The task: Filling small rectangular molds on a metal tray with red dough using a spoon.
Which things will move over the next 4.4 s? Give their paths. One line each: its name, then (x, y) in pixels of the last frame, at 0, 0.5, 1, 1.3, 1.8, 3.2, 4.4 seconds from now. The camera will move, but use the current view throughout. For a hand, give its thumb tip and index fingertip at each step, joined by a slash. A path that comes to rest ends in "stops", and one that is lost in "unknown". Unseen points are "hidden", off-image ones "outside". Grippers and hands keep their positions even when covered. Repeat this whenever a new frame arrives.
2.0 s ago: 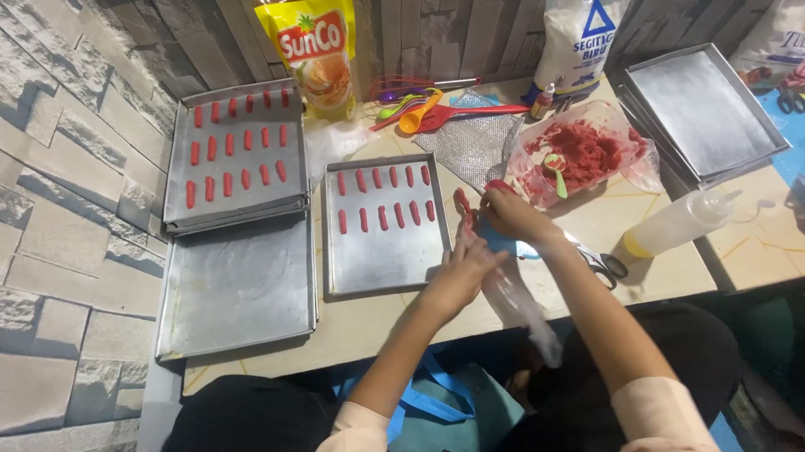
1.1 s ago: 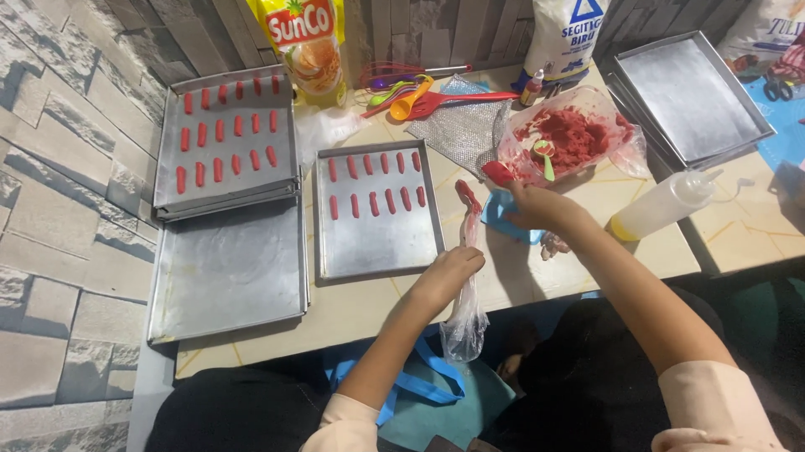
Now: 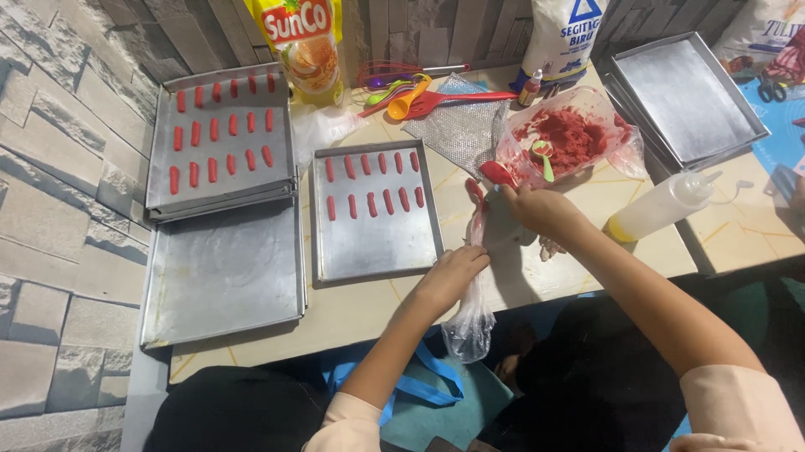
clear plastic piping bag with red dough: (473, 274) (481, 278) (492, 280) (488, 282) (478, 280) (526, 246) (484, 261)
blue plastic dough scraper: (501, 220) (474, 226) (471, 227) (471, 223) (472, 209) (520, 219) (520, 219)
small metal tray partly filled with red dough strips: (375, 211) (375, 211) (375, 211) (375, 211) (375, 211) (375, 211) (389, 187)
left hand: (470, 275)/(489, 264) (472, 274)/(480, 272) (484, 279)/(481, 281) (483, 280)/(481, 280) (478, 283)/(477, 285) (432, 278)/(441, 244) (364, 250)/(350, 220)
right hand: (524, 207)/(504, 190) (514, 225)/(501, 215) (488, 253)/(478, 220) (482, 239)/(476, 220) (484, 225)/(475, 210) (525, 174)/(525, 174) (408, 229)/(431, 240)

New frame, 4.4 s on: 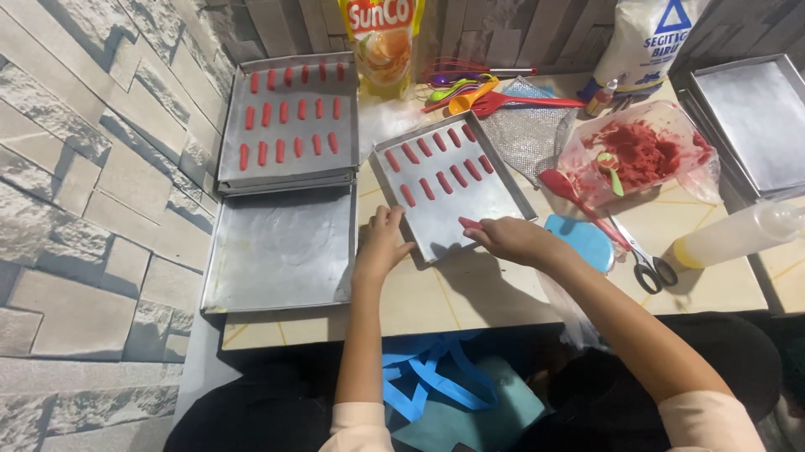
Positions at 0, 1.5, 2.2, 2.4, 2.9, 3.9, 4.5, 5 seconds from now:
clear plastic piping bag with red dough: (541, 272) (560, 241) (563, 241) (562, 240) (557, 238) (567, 243) stops
small metal tray partly filled with red dough strips: (450, 186) (466, 181) stops
left hand: (413, 246)/(403, 215) (409, 182)/(391, 166) stops
right hand: (466, 231)/(485, 244) (481, 232)/(489, 234) (473, 234)/(490, 233) (473, 234)/(490, 234) (464, 240)/(484, 238) (490, 242)/(499, 246) (493, 247)/(502, 250) (494, 249)/(503, 252)

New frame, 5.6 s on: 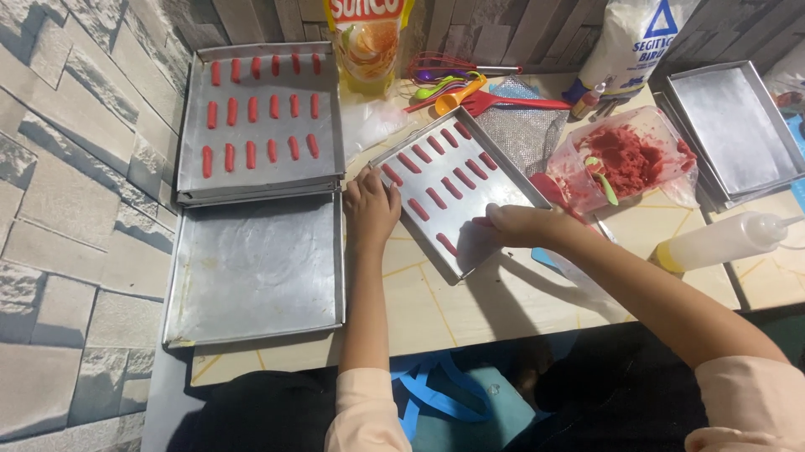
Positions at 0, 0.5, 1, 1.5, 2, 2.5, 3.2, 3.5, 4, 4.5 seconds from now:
clear plastic piping bag with red dough: (551, 257) (556, 250) (555, 245) (556, 246) (556, 247) (560, 250) (569, 254) (569, 254) (567, 256) (575, 267)
right hand: (498, 235)/(504, 233) (488, 228)/(487, 223) (480, 230)/(479, 224) (485, 225)/(488, 229) (489, 234)/(488, 233) (488, 236)/(492, 234) (486, 243)/(493, 242) (479, 250)/(493, 245) (496, 242)/(503, 238) (515, 240)/(515, 232)

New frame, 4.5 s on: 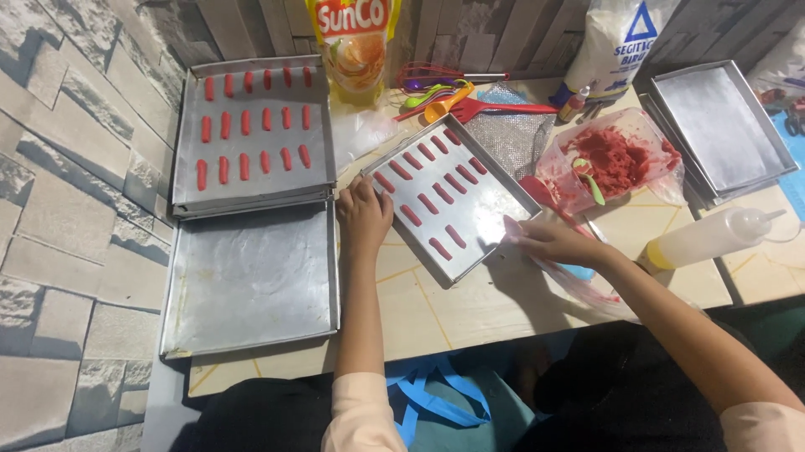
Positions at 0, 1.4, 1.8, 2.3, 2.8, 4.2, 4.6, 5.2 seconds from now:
clear plastic piping bag with red dough: (566, 267) (561, 292) (545, 310) (545, 318) (557, 325) (574, 321) (578, 294) (566, 308)
blue plastic dough scraper: (570, 262) (620, 278) (584, 255) (537, 262) (516, 253) (574, 242) stops
small metal tray partly filled with red dough strips: (448, 200) (431, 218) (431, 218) (431, 218) (431, 218) (431, 218) (431, 218) (456, 202)
left hand: (385, 193)/(370, 180) (534, 314)/(571, 285) (524, 316)/(545, 302) (538, 310)/(522, 318) (548, 321)/(537, 333) (557, 318)/(591, 305) (409, 281)/(409, 238) (434, 256)/(423, 220)
right hand: (506, 242)/(506, 235) (551, 230)/(555, 218) (578, 243)/(579, 238) (533, 272)/(523, 259) (511, 268)/(511, 255) (534, 224)/(528, 224) (577, 218)/(568, 216) (527, 237)/(531, 252)

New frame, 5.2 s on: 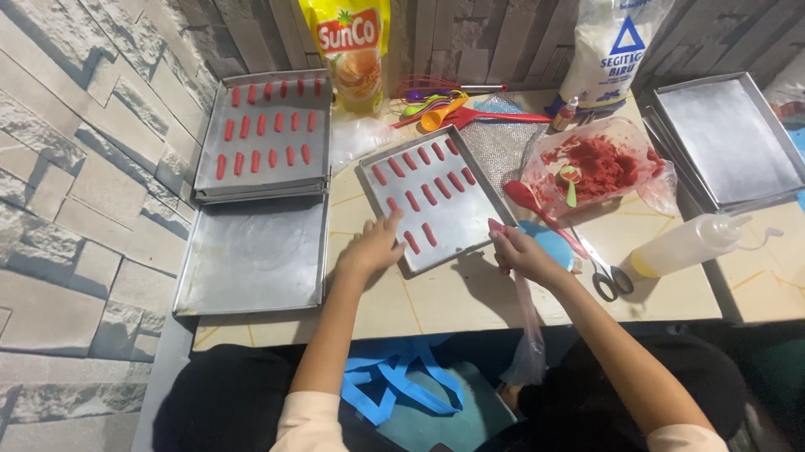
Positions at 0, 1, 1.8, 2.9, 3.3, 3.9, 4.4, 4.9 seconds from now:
clear plastic piping bag with red dough: (525, 301) (527, 280) (527, 281) (522, 273) (523, 271) (526, 269) (533, 272) (542, 257)
left hand: (406, 246)/(401, 214) (389, 177)/(374, 161) stops
right hand: (492, 233)/(496, 248) (454, 225)/(464, 228) (446, 228)/(459, 231) (445, 224)/(456, 227) (446, 226)/(457, 227) (448, 232)/(462, 236) (459, 241)/(470, 245) (460, 234)/(474, 242)

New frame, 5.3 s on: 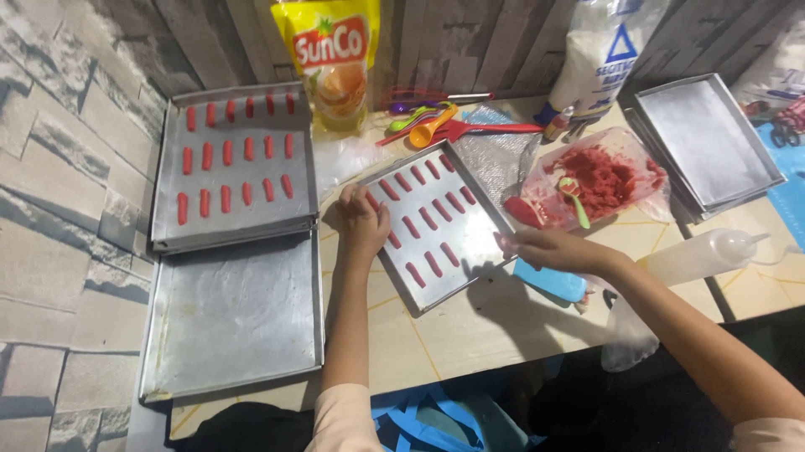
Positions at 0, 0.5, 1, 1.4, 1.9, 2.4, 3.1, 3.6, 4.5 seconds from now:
clear plastic piping bag with red dough: (594, 286) (622, 307) (533, 276) (497, 292) (514, 310) (508, 309) (502, 308) (517, 306) (522, 303)
left hand: (384, 206)/(369, 191) (379, 207)/(360, 191) (524, 327)/(492, 278) (508, 325)/(485, 290) (528, 369)/(492, 300) (472, 296)/(473, 291) (479, 269)/(483, 273) (498, 272)/(499, 277) (496, 263)/(496, 269)
right hand: (513, 247)/(504, 248) (562, 268)/(562, 268) (571, 193)/(564, 197) (565, 260)/(554, 249) (519, 334)/(516, 302) (561, 297)/(558, 298) (526, 294)/(519, 272) (550, 263)/(540, 268) (557, 265)/(529, 270)

